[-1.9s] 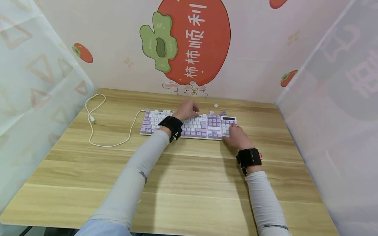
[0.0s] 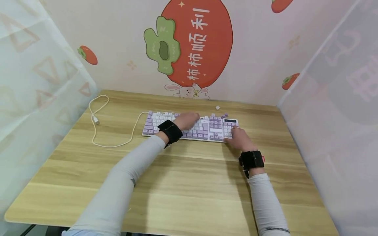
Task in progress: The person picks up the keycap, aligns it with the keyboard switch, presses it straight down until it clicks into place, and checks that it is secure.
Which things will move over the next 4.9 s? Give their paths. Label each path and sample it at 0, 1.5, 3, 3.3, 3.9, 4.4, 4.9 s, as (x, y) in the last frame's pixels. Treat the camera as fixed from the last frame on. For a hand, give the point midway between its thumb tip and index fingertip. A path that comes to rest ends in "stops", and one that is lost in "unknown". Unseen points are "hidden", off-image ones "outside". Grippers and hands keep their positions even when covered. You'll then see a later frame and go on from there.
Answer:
white keycap: (213, 115) (208, 106) (201, 91) (185, 94) (163, 108) (163, 113) (162, 113)
left hand: (194, 121) (206, 106) (201, 90) (183, 93) (160, 108) (161, 114) (160, 114)

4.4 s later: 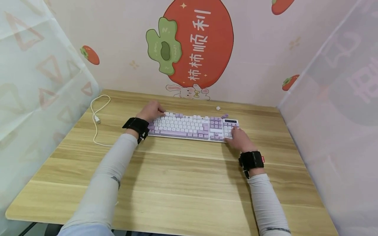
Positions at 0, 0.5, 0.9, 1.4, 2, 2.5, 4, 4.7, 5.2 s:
purple keycap: (223, 117) (223, 117) (223, 117) (223, 117) (223, 117) (223, 117) (217, 108) (203, 102) (199, 104)
left hand: (162, 114) (161, 113) (157, 114) (156, 114) (158, 116) (166, 115) (217, 109) (203, 102) (200, 104)

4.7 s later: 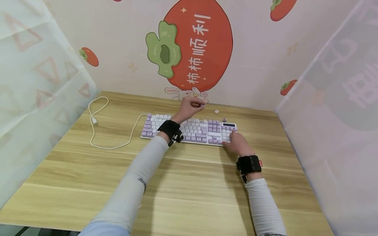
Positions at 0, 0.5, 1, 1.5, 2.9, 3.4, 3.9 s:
purple keycap: (202, 106) (198, 107) (191, 107) (189, 105) (181, 108) (186, 115) (189, 119)
left hand: (202, 105) (199, 107) (191, 106) (188, 105) (180, 107) (185, 114) (186, 119)

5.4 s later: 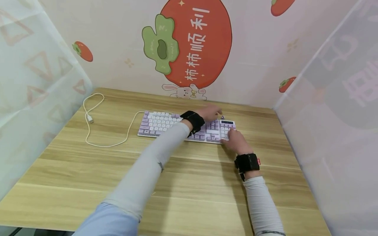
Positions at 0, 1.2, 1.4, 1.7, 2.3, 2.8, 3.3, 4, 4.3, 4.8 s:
purple keycap: (223, 117) hidden hidden hidden (206, 100) (199, 103) (183, 102) (181, 111) (181, 112) (182, 115)
left hand: (217, 115) (219, 120) (218, 119) (217, 118) (210, 102) (200, 103) (183, 101) (180, 111) (180, 112) (181, 115)

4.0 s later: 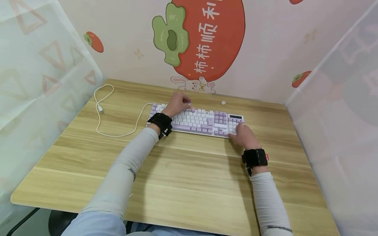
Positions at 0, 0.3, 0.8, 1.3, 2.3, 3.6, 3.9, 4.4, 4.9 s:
left hand: (188, 104) (189, 106) (189, 109) (187, 109) (187, 109) (205, 101) (216, 106) (222, 110) (217, 104)

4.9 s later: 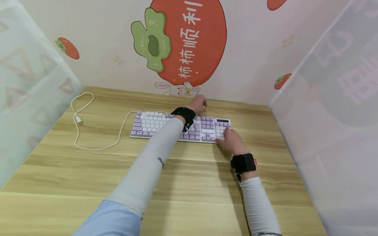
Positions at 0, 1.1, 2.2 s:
white keycap: (204, 108) (196, 101) (195, 116)
left hand: (203, 108) (195, 100) (194, 118)

